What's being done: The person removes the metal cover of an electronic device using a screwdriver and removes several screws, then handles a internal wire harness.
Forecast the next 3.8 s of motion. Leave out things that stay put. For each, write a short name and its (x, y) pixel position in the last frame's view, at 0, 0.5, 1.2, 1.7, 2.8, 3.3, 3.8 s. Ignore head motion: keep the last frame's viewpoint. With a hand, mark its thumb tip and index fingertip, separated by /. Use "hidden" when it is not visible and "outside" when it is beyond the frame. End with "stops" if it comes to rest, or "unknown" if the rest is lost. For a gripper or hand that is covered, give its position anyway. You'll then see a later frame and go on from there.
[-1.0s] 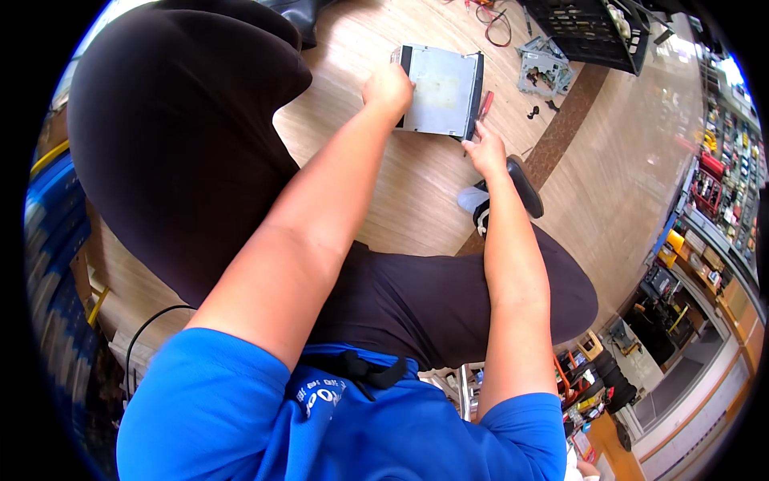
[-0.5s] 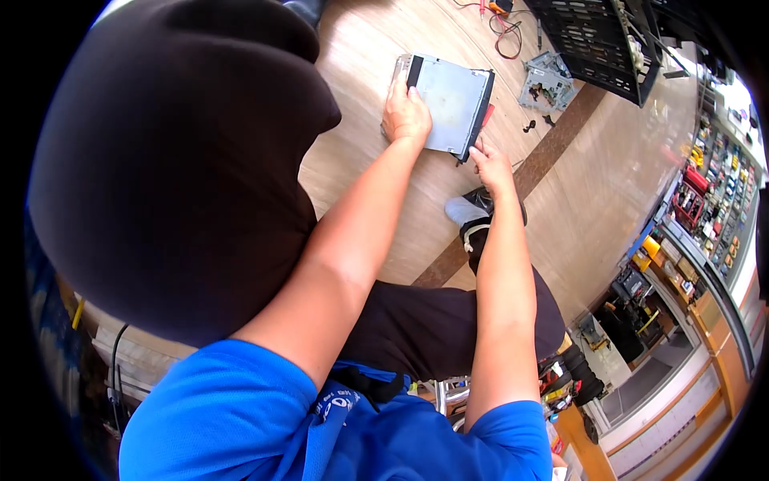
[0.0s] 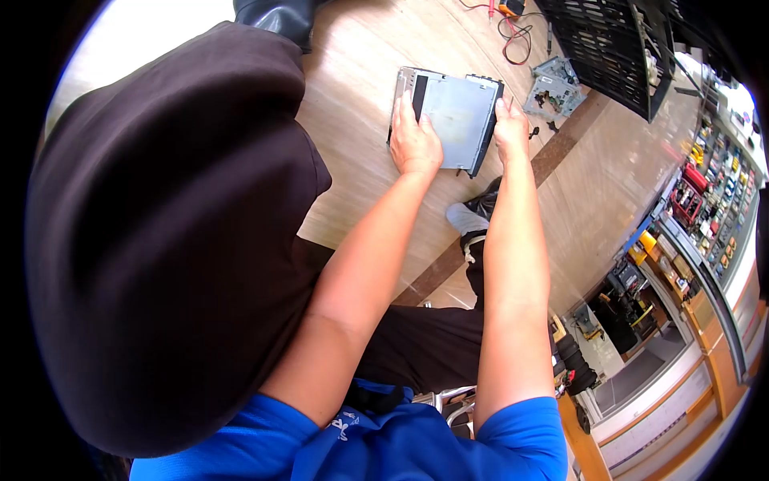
silver metal car stereo with black faceplate: (452, 120) (425, 119) (442, 107) (454, 116) (453, 123) (454, 127) (452, 129)
small green-handled screwdriver: hidden hidden (506, 159) (436, 179) stops
left hand: (425, 116)/(405, 93) (423, 142)/(375, 144) (434, 149)/(412, 148) (428, 53)/(426, 39) (426, 65)/(425, 48) (435, 69)/(430, 52) (439, 76)/(434, 53)
right hand: (497, 99)/(494, 94) (465, 88)/(465, 77) (495, 148)/(489, 153) (447, 151)/(437, 152) (458, 153)/(449, 153) stops

